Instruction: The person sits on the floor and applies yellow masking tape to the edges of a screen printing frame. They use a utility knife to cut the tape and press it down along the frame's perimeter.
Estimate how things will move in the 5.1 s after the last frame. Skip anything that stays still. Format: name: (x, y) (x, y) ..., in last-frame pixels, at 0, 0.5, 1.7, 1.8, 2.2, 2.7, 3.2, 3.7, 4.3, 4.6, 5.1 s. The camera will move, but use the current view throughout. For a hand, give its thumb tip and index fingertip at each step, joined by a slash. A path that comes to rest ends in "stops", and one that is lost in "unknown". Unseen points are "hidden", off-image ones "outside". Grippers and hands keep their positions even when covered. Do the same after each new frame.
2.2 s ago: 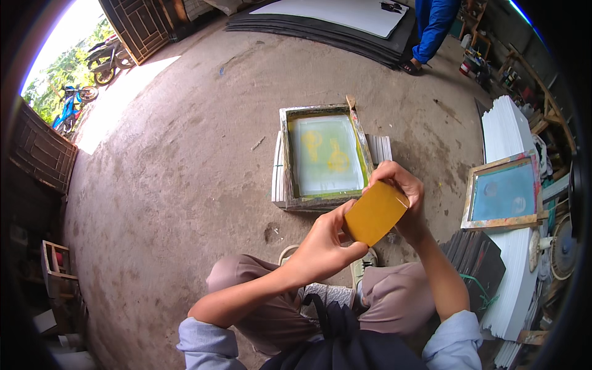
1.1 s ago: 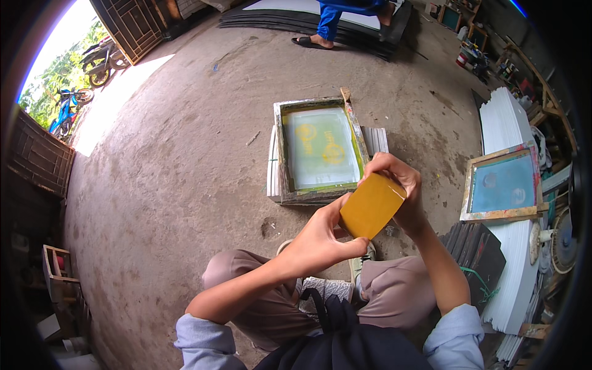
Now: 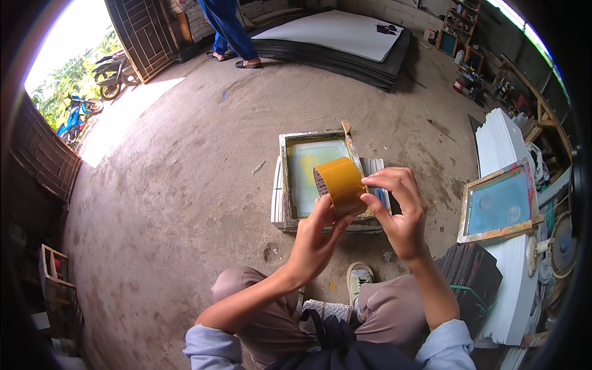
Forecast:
roll of yellow tape: (339, 187) (348, 189) (344, 193) (343, 193) (326, 196) (333, 201) (340, 199) (337, 199) (331, 207) (318, 203) (278, 208)
left hand: (348, 219)/(345, 192) (349, 222)/(347, 200) (353, 213)/(340, 196) (351, 211)/(338, 194) (339, 212)/(326, 195) (343, 212)/(330, 196) (341, 202)/(337, 197) (340, 209)/(332, 200) (343, 214)/(325, 212) (336, 198)/(318, 208) (295, 202)/(277, 207)
right hand: (364, 198)/(368, 182) (375, 191)/(376, 188) (364, 189)/(368, 188) (363, 187)/(368, 186) (345, 191)/(350, 181) (347, 191)/(353, 189) (355, 183)/(362, 179) (347, 195)/(354, 186) (360, 176)/(366, 177) (372, 169)/(377, 171) (401, 160)/(401, 163)

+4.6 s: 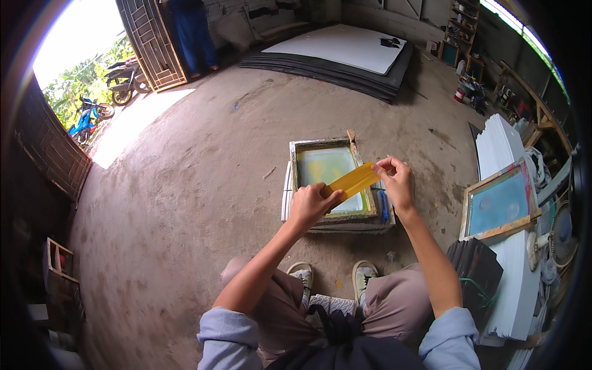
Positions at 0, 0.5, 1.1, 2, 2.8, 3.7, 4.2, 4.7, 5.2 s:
roll of yellow tape: (326, 196) (291, 200) (258, 203) (255, 230) (259, 228) (267, 228) (267, 228) (270, 228) (272, 228)
blue utility knife: (384, 207) (384, 207) (384, 207) (384, 207) (384, 207) (385, 207) (397, 195) (354, 202) (324, 228)
strip of yellow tape: (356, 180) (352, 180) (337, 182) (320, 230) (322, 230) (325, 226) (327, 228) (323, 226) (333, 223)
left hand: (342, 192)/(326, 201) (306, 193)/(290, 199) (272, 194)/(258, 204) (264, 225)/(248, 228) (269, 224)/(253, 227) (278, 223)/(263, 229) (278, 224)/(263, 229) (280, 223)/(269, 227) (282, 224)/(270, 227)
right hand: (372, 166)/(377, 169) (399, 159)/(399, 161) (405, 157)/(406, 160) (374, 220)/(373, 223) (372, 220)/(375, 225) (388, 208)/(397, 207) (393, 198)/(397, 198) (353, 206)/(353, 198) (317, 234)/(323, 229)

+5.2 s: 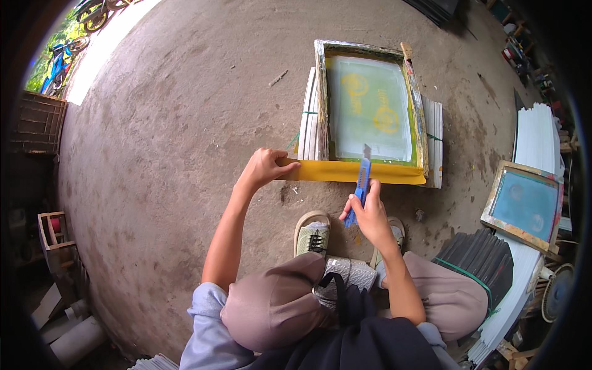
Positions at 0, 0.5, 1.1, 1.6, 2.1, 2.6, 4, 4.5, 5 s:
roll of yellow tape: (282, 168) (282, 168) (282, 168) (280, 169) (268, 175) (229, 144) (247, 187) stops
blue utility knife: (362, 185) (336, 187) (334, 191) (347, 199) (346, 150) (367, 127) (271, 186) stops
left hand: (297, 164)/(279, 165) (297, 164)/(278, 164) (298, 163)/(278, 165) (295, 164)/(275, 165) (286, 159)/(268, 168) (229, 170)/(220, 151) (319, 167)/(319, 159) (319, 168)/(317, 163) (329, 165)/(325, 161)
right hand: (351, 194)/(358, 185) (333, 200)/(343, 196) (330, 205)/(340, 198) (345, 211)/(354, 202) (337, 169)/(354, 151) (362, 131)/(361, 128) (435, 172)/(430, 164) (412, 171)/(411, 166) (411, 171)/(413, 169)

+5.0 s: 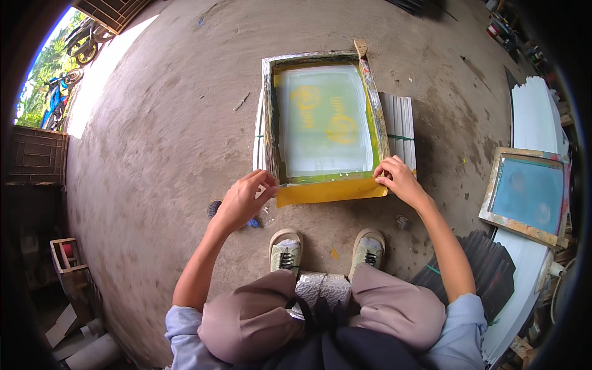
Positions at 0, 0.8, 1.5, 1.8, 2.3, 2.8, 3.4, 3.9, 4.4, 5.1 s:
strip of yellow tape: (331, 191) (340, 166) (335, 170) (335, 191) (335, 199) (335, 192) (332, 188) stops
left hand: (274, 189)/(272, 185) (275, 185)/(265, 184) (255, 185)/(253, 181) (268, 190)/(265, 185) (277, 194)/(275, 190) (281, 187)/(279, 185) stops
right hand: (378, 180)/(381, 177) (406, 170)/(408, 166) (409, 166)/(416, 162) (401, 180)/(401, 178) (389, 184)/(392, 182) (388, 178)/(390, 176) (385, 170)/(383, 170) stops

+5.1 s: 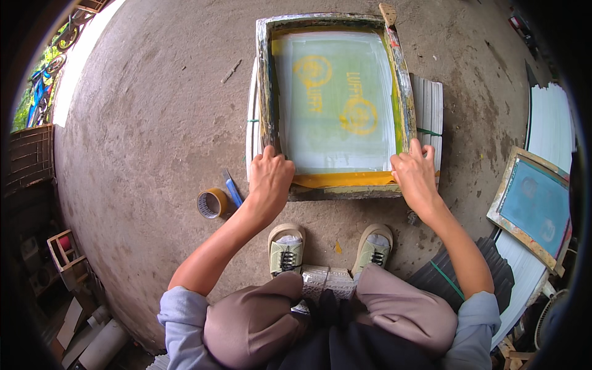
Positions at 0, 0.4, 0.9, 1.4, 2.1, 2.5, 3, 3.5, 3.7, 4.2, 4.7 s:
left hand: (282, 177)/(280, 176) (278, 177)/(281, 176) (278, 176)/(276, 166) (328, 185)/(358, 184) (366, 187)/(389, 187) (375, 185)/(392, 189) (368, 171)/(393, 175) (266, 154)/(245, 125) (277, 171)/(258, 142) (278, 169)/(259, 140) (279, 168)/(262, 139)
right hand: (401, 170)/(397, 166) (404, 170)/(399, 162) (402, 167)/(396, 155) (403, 160)/(412, 137) (402, 160)/(414, 138) (403, 158)/(412, 137) (404, 159)/(412, 139) (383, 179)/(392, 149) (375, 180)/(381, 149) (352, 180)/(363, 145) (315, 180)/(318, 141)

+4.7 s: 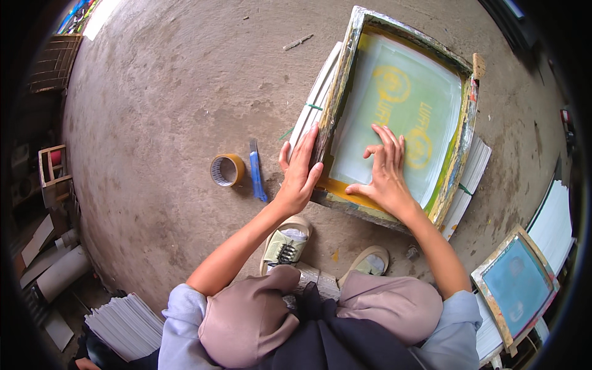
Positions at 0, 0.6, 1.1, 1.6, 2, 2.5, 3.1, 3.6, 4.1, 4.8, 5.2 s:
left hand: (320, 166)/(314, 129) (324, 168)/(316, 130) (322, 167)/(317, 130) (321, 168)/(317, 130) (319, 168)/(317, 130) (317, 167)/(314, 129) (314, 167)/(311, 130) (312, 162)/(309, 128) (325, 207)/(345, 188) (307, 184)/(329, 172) (307, 180)/(330, 168)
right hand: (348, 189)/(369, 155) (333, 181)/(350, 147) (325, 175)/(344, 142) (334, 169)/(350, 144) (369, 201)/(370, 202) (347, 198)/(348, 193) (319, 196)/(324, 192) (388, 208)/(389, 210) (364, 219)/(369, 202) (416, 226)/(415, 213) (416, 224)/(416, 210)

